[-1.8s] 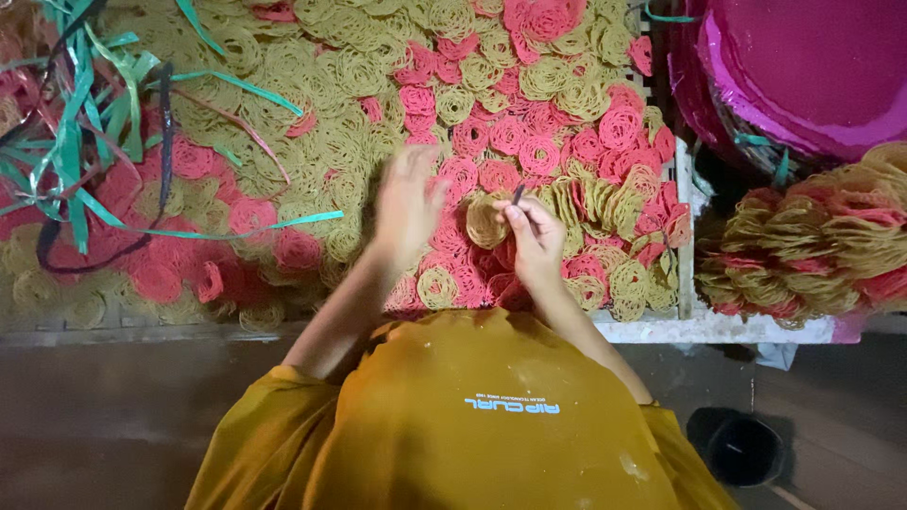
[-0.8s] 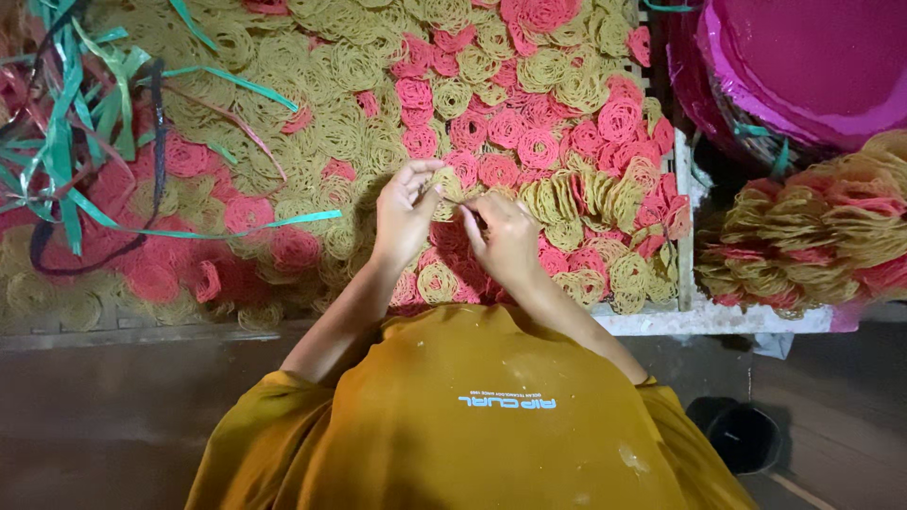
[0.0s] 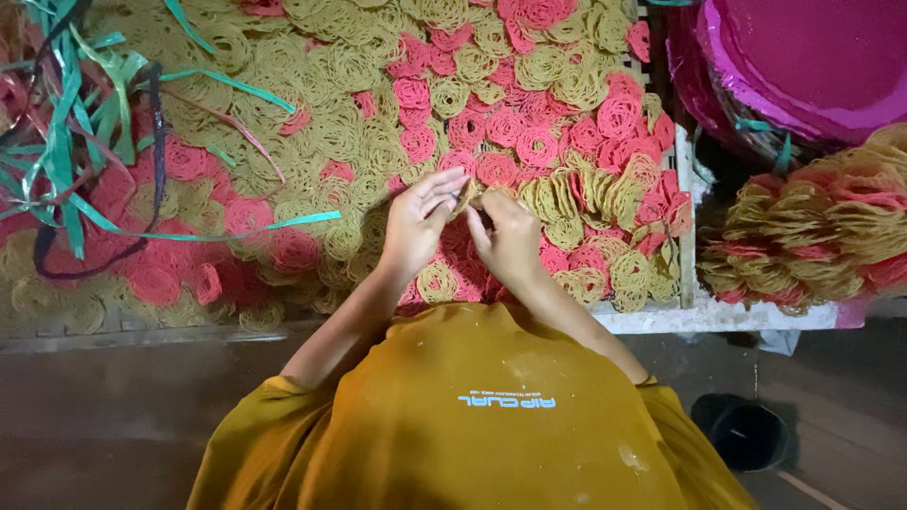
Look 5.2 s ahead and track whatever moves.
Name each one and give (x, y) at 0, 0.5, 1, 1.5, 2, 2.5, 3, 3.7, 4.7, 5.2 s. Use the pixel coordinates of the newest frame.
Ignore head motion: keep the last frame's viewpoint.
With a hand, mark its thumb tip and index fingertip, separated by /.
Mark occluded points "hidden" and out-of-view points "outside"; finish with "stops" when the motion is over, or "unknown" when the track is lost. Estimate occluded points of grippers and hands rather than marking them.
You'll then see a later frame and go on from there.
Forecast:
yellow coiled cracker: (465, 197) (482, 220) hidden hidden hidden hidden hidden hidden hidden hidden
yellow coiled cracker: hidden hidden (368, 137) (405, 163) (465, 175) (478, 216) hidden hidden hidden hidden
pink coiled cracker: (458, 163) (458, 163) (458, 163) (458, 163) (458, 163) (447, 172) (438, 179) (462, 184) (474, 208) hidden
pink coiled cracker: hidden hidden hidden hidden hidden hidden (454, 163) (454, 163) (450, 165) (436, 173)
left hand: (452, 203)/(461, 172) (482, 191)/(492, 169) (408, 164)/(376, 112) (389, 161)/(399, 146) (448, 191)/(463, 168) (478, 181)/(491, 165) (440, 184)/(430, 164) (447, 194)/(458, 178) (459, 165)/(451, 136) (423, 164)/(439, 147)
right hand: (469, 209)/(476, 209) (497, 201)/(487, 200) (515, 193)/(505, 194) (481, 201)/(479, 200) (469, 193)/(468, 195) (489, 193)/(481, 190) (490, 193)/(485, 188) (470, 193)/(474, 195) (493, 190)/(488, 183) (467, 189)/(471, 189)

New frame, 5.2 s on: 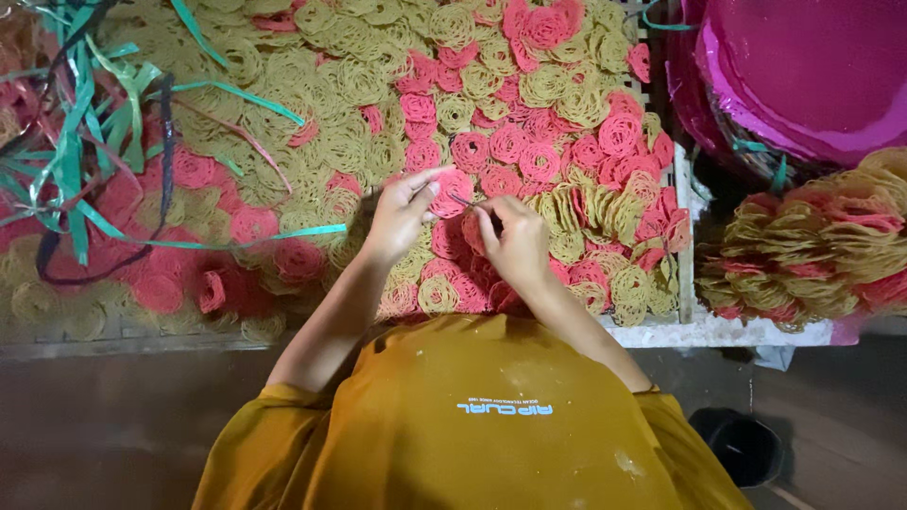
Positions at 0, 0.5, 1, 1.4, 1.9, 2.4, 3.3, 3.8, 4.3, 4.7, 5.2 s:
pink coiled cracker: (449, 193) (462, 210) (480, 226) (486, 234) hidden hidden hidden hidden hidden hidden hidden
yellow coiled cracker: hidden hidden hidden hidden (413, 177) (464, 194) (474, 237) (471, 235) hidden hidden hidden
yellow coiled cracker: hidden hidden hidden hidden hidden hidden hidden (369, 122) (435, 172) (458, 190) (466, 229)
left hand: (437, 184)/(452, 167) (453, 207)/(469, 191) (472, 211)/(482, 201) (424, 175)/(419, 139) (408, 174)/(414, 155) (447, 207)/(462, 180) (470, 214)/(481, 208) (386, 128)/(391, 99) (407, 176)/(415, 166) (432, 211)/(439, 191) (463, 213)/(469, 203)
right hand: (480, 209)/(483, 209) (480, 221)/(487, 220) (506, 225)/(501, 209) (511, 222)/(503, 212) (478, 216)/(481, 212) (474, 211)/(482, 211) (498, 218)/(497, 201) (486, 222)/(477, 220) (469, 202)/(472, 201) (473, 207)/(475, 206) (487, 213)/(484, 199)

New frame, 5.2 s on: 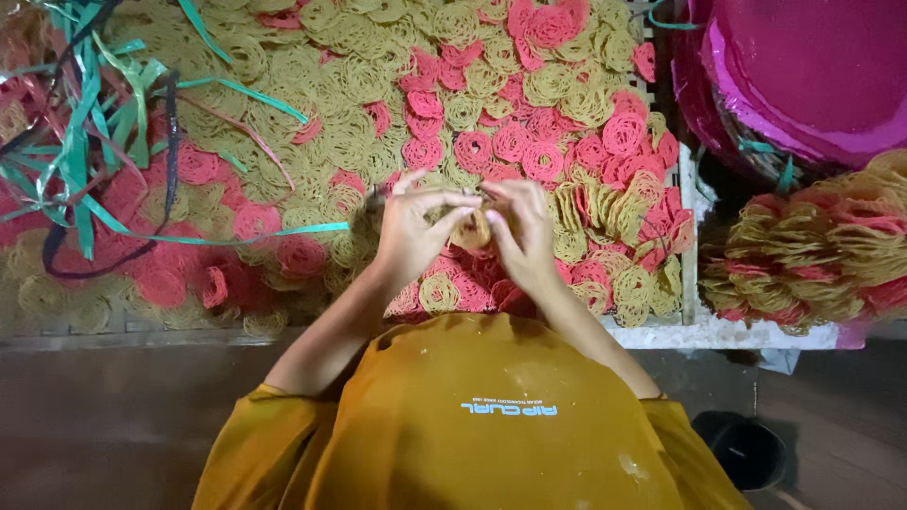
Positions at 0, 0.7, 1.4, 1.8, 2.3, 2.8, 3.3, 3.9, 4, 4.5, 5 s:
yellow coiled cracker: hidden (433, 186) (472, 195) (475, 204) (474, 219) (475, 216) hidden hidden hidden hidden hidden
yellow coiled cracker: hidden hidden hidden hidden hidden hidden hidden (455, 189) (459, 191) (457, 198) (472, 207)
left hand: (469, 212)/(475, 201) (417, 177)/(425, 168) (452, 198)/(463, 188) (457, 217)/(469, 197) (455, 211)/(457, 204) (421, 193)/(432, 166) (401, 163)/(404, 152) (437, 199)/(434, 196) (444, 205)/(439, 200) (434, 204)/(432, 201) (456, 209)/(462, 201)
right hand: (493, 211)/(490, 197) (477, 214)/(476, 212) (472, 205)/(474, 204) (477, 214)/(476, 212) (493, 210)/(491, 194) (502, 206)/(492, 200) (484, 208)/(478, 199) (471, 209)/(478, 207) (472, 209)/(479, 206) (468, 216)/(471, 214) (472, 217)/(475, 213)

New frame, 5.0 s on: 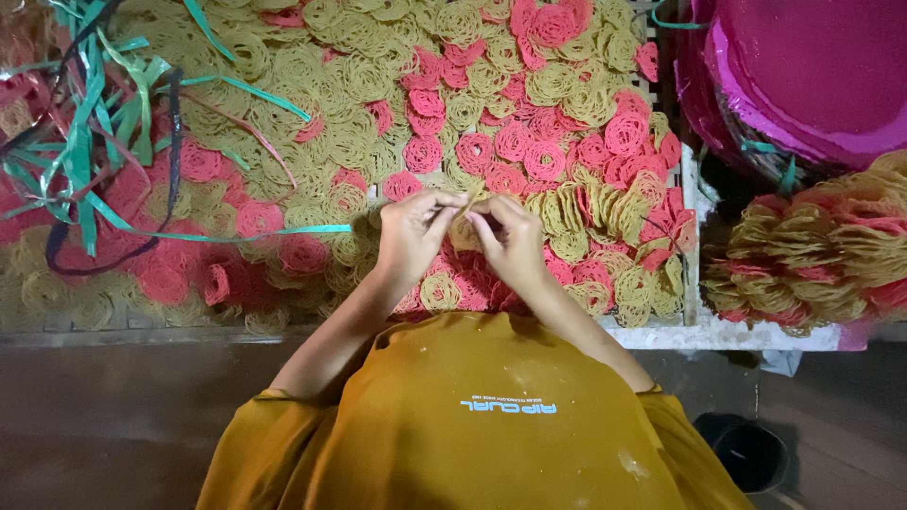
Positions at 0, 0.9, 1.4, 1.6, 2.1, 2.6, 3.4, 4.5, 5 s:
yellow coiled cracker: hidden (437, 186) (461, 176) (471, 189) (475, 215) hidden hidden hidden hidden
yellow coiled cracker: hidden hidden hidden hidden hidden hidden (461, 174) (471, 196) (466, 211)
left hand: (456, 206)/(462, 198) (434, 184)/(432, 172) (446, 181)/(452, 162) (462, 208)/(467, 190) (479, 181)/(492, 162) (470, 75)/(483, 70) (444, 176)/(451, 156) (464, 189)/(477, 174) (469, 180)/(480, 151)
right hand: (472, 214)/(475, 210) (486, 206)/(486, 203) (477, 196)/(476, 197) (478, 198)/(477, 201) (483, 193)/(480, 195) (487, 191)/(481, 189) (475, 194)/(474, 197) stops

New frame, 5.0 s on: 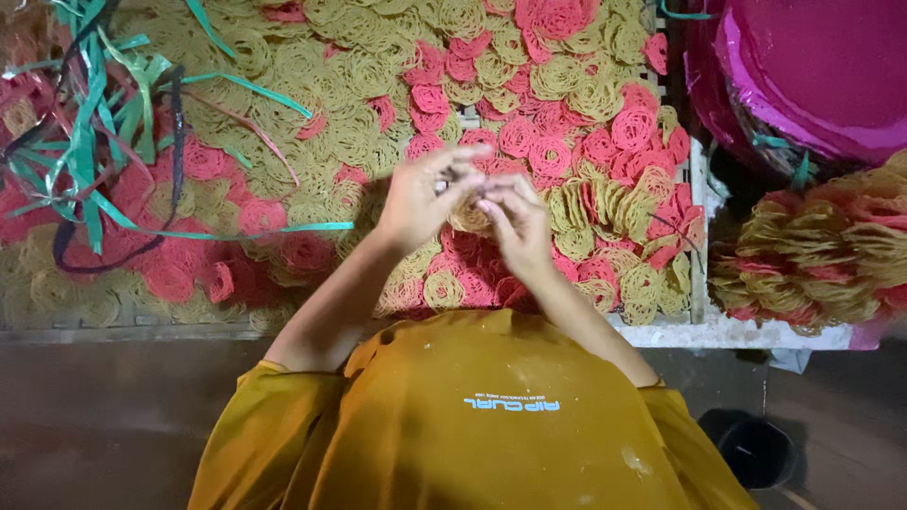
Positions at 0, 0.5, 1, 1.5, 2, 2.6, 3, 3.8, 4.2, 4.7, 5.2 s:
yellow coiled cracker: hidden hidden (451, 182) (458, 189) (462, 211) (471, 218) hidden hidden hidden hidden hidden
yellow coiled cracker: hidden hidden hidden hidden hidden hidden (396, 183) (450, 197) (457, 217) (456, 219) hidden
pink coiled cracker: hidden hidden hidden hidden hidden hidden (415, 110) (415, 110) (415, 110) (418, 99) (422, 140)
left hand: (474, 182)/(485, 152) (422, 233)/(424, 221) (434, 186)/(437, 161) (444, 195)/(450, 172) (448, 197)/(461, 186) (377, 230)/(409, 206) (382, 184)/(393, 173) (434, 207)/(444, 188) (455, 205)/(465, 200) (418, 115)/(434, 85) (395, 138)/(409, 130)
right hand: (483, 202)/(481, 197) (502, 199)/(502, 192) (466, 202)/(471, 203) (471, 205)/(478, 205) (484, 200)/(484, 194) (484, 209)/(484, 201) (458, 214)/(456, 211) (460, 205)/(461, 206) (483, 205)/(476, 192) (479, 200)/(470, 201) (466, 193)/(463, 195)

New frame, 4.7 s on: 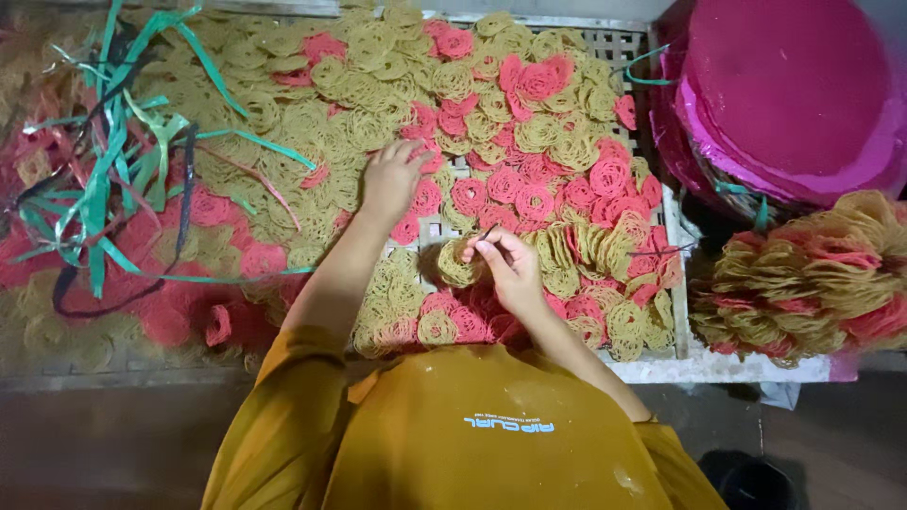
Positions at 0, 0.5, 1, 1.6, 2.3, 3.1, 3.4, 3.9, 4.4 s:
string of yellow and pink crackers: (564, 246) (566, 246) (565, 251) (566, 247) (567, 244) (568, 267) (535, 275) (559, 297) (636, 293)
pink coiled cracker: (424, 154) (426, 190) (447, 225) (451, 252) (454, 257) hidden hidden hidden hidden
pink coiled cracker: hidden hidden hidden hidden (405, 210) (442, 260) (428, 262) (469, 274) (602, 235)
left hand: (423, 168)/(437, 142) (402, 188)/(414, 181) (427, 233)/(437, 215) (462, 240)/(469, 235) (382, 193)/(399, 190) (429, 254)/(439, 237) (397, 258)/(395, 241) (443, 237)/(442, 229) (644, 130)/(643, 126)
right hand: (480, 244)/(472, 244) (468, 238)/(465, 239) (467, 238)/(466, 240) (471, 245)/(468, 235) (465, 239)/(463, 237) (450, 260)/(451, 253) (660, 252)/(672, 254) (683, 261)/(672, 250) (720, 262)/(703, 251)

